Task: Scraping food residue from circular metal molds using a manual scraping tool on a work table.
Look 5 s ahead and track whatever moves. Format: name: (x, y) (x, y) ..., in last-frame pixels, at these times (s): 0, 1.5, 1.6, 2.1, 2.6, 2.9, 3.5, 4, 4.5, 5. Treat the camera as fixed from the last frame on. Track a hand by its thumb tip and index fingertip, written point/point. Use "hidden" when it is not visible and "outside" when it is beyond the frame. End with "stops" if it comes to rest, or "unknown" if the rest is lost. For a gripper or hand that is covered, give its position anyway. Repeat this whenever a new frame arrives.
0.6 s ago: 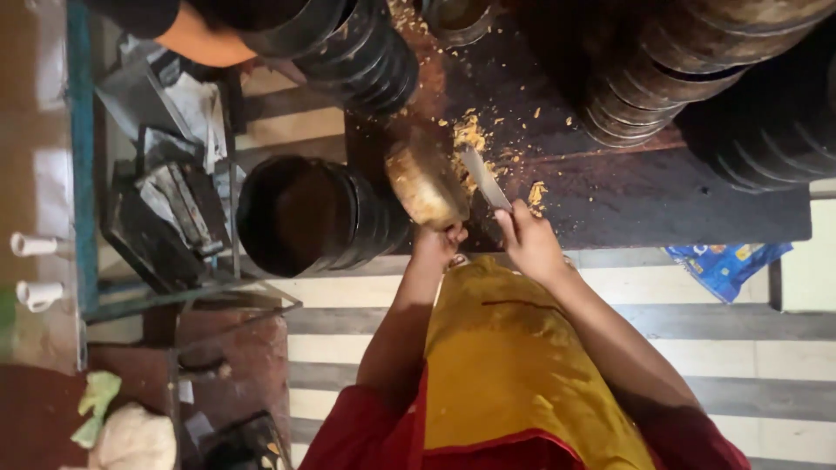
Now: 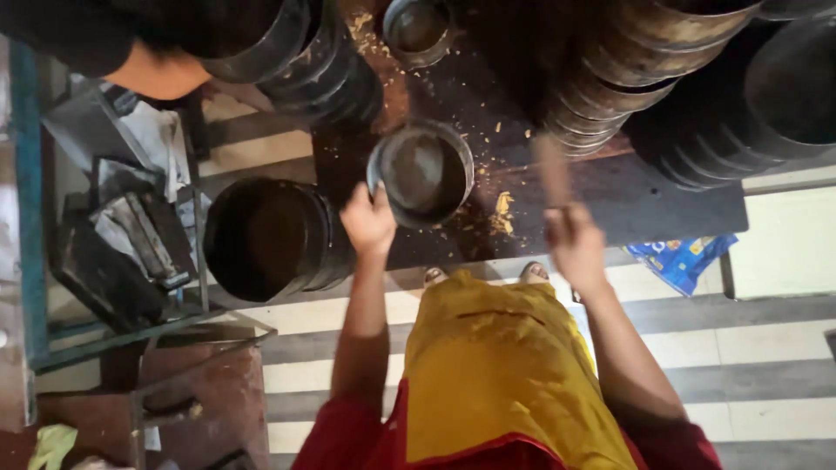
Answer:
round metal mold: (421, 172) outside outside hidden hidden hidden hidden hidden hidden hidden
round metal mold: (419, 29) (436, 49) (451, 66) (478, 157) (476, 177) (480, 164) (468, 176) (465, 179) (460, 181) (431, 202)
long metal scraping spatula: (554, 180) (619, 316) (603, 285) (486, 196) (480, 227) (481, 216) (475, 217) (470, 219) (504, 191) (482, 187)
left hand: (379, 176)/(376, 190) (431, 83)/(431, 94) (428, 84)/(428, 93) (459, 163)/(468, 122) (470, 159)/(480, 137) (472, 161)/(483, 140) (462, 166)/(458, 147) (447, 189)/(450, 153) (444, 200)/(431, 173) (405, 196)/(387, 152)
right hand: (547, 214)/(548, 216) (614, 350)/(616, 357) (599, 318)/(603, 321) (498, 202)/(501, 198) (498, 237)/(500, 235) (486, 249)/(491, 241) (491, 222)/(492, 217) (485, 225)/(485, 228) (499, 187)/(493, 199) (505, 211)/(513, 209)

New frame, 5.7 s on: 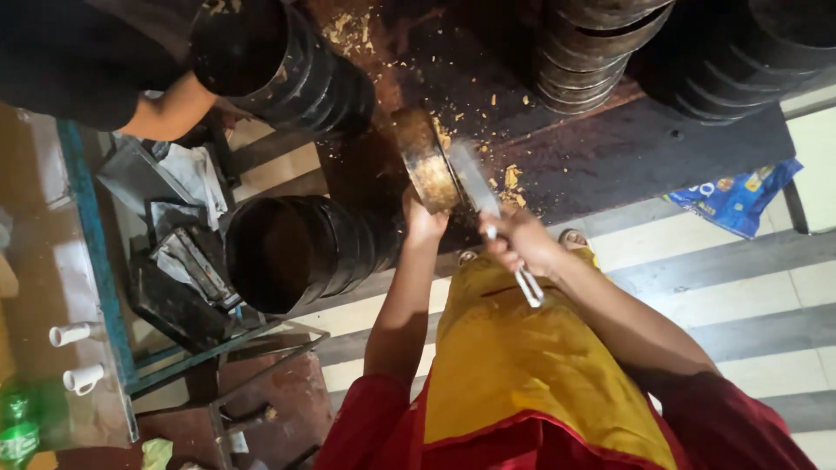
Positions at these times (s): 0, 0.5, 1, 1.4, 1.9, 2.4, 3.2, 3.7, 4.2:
round metal mold: (427, 161) outside outside outside outside outside outside outside outside
long metal scraping spatula: (489, 209) (586, 184) (556, 160) stops
stack of brownish metal molds: (590, 50) (590, 50) (590, 50) (590, 50) outside outside outside outside outside
left hand: (415, 176)/(425, 166) outside outside (501, 50)/(508, 57) (543, 93)/(551, 80) (549, 68)/(557, 60) (553, 78)/(557, 63) (555, 62)/(561, 37) (552, 59)/(558, 39)
right hand: (486, 218)/(488, 230) (589, 209)/(592, 210) (585, 130)/(609, 96) (575, 101)/(599, 57) (587, 119)/(593, 98) (584, 108)/(592, 83) (598, 107)/(604, 87) (592, 95)/(608, 56) (594, 97)/(607, 64)

